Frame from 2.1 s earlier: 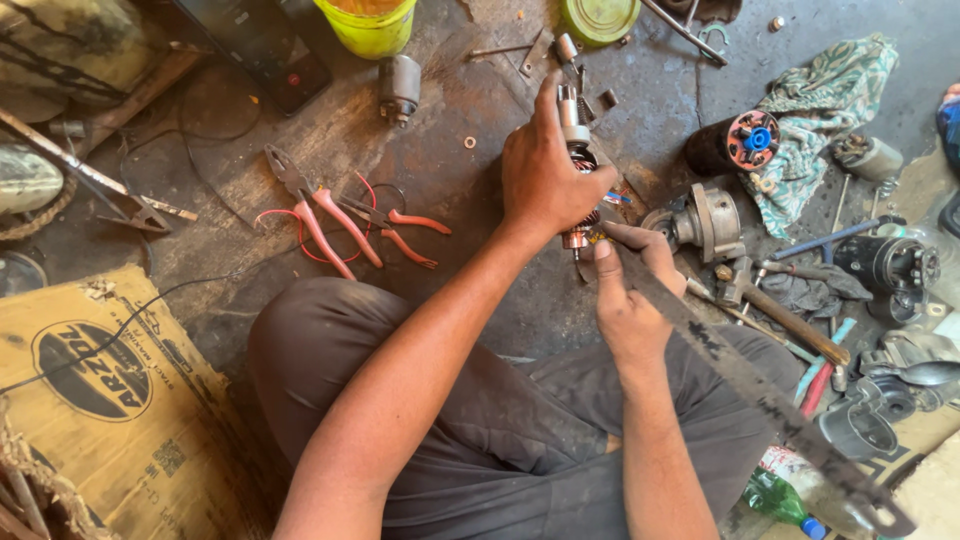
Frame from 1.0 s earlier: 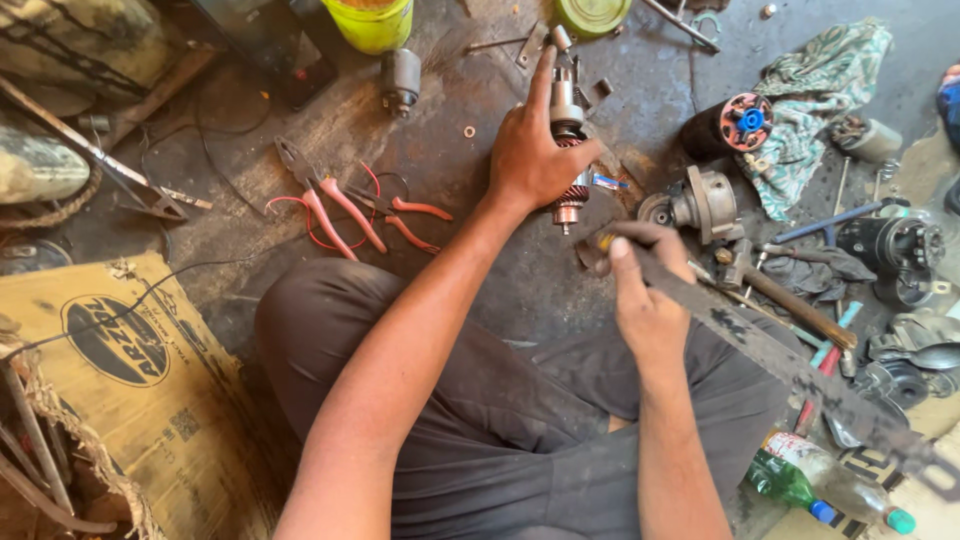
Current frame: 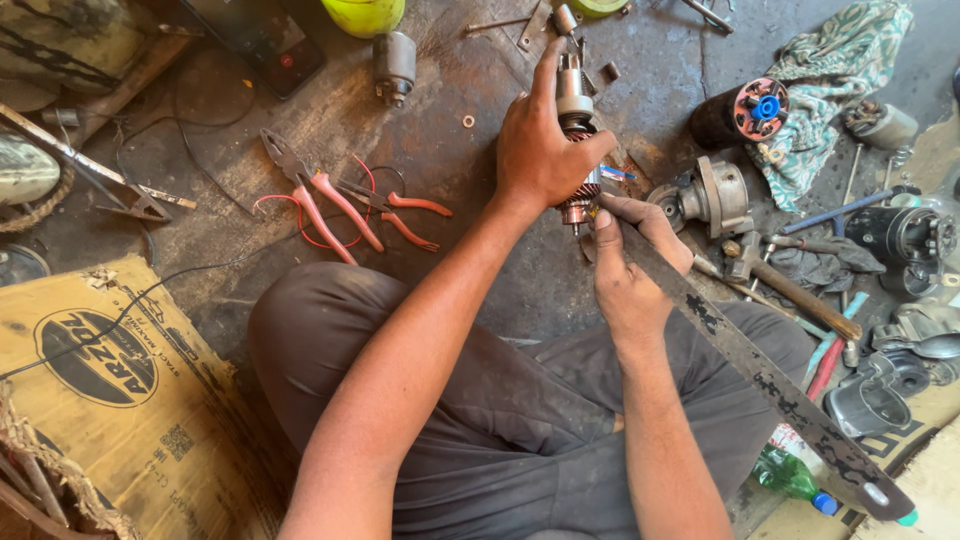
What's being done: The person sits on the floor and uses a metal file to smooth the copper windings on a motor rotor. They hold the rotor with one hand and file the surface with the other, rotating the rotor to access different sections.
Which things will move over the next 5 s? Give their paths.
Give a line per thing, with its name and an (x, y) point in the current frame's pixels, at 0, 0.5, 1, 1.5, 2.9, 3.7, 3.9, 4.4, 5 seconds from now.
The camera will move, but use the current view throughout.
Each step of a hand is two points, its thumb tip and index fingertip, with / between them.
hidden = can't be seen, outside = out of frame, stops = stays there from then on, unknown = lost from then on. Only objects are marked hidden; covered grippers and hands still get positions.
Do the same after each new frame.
long flat metal blade (file): (750, 363) (739, 369) (738, 375) (741, 383) (779, 349) (724, 322) (687, 411) (714, 387) (710, 381)
right hand: (604, 212)/(609, 199) (600, 215)/(608, 206) (596, 215)/(602, 209) (574, 303)/(570, 293) (609, 212)/(613, 205) (576, 261)/(568, 260) (538, 301)/(541, 295) (607, 225)/(620, 214) (603, 228)/(612, 219)

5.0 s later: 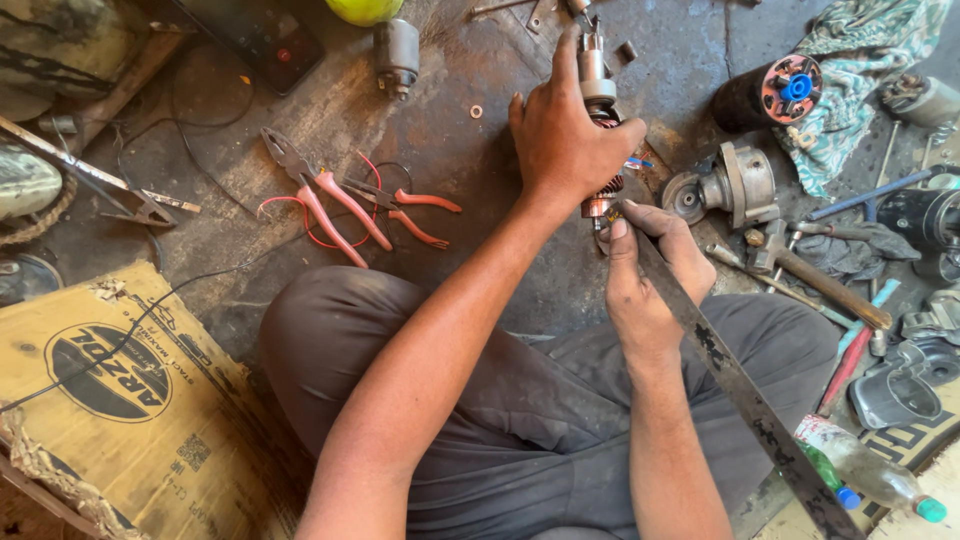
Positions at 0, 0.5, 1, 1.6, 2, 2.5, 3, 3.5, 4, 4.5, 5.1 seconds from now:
long flat metal blade (file): (735, 382) (671, 387) (657, 388) (646, 390) (757, 401) (739, 397) (735, 393) (670, 383) (686, 380) (765, 388) (747, 397)
right hand: (620, 221)/(629, 210) (616, 217)/(624, 208) (613, 224)/(625, 213) (613, 215)/(620, 204) (643, 223)/(652, 215) (625, 220)/(632, 212) (622, 219)/(629, 213) (616, 210)/(623, 203) (617, 209)/(634, 199) (636, 230)/(639, 228) (625, 225)/(626, 228)

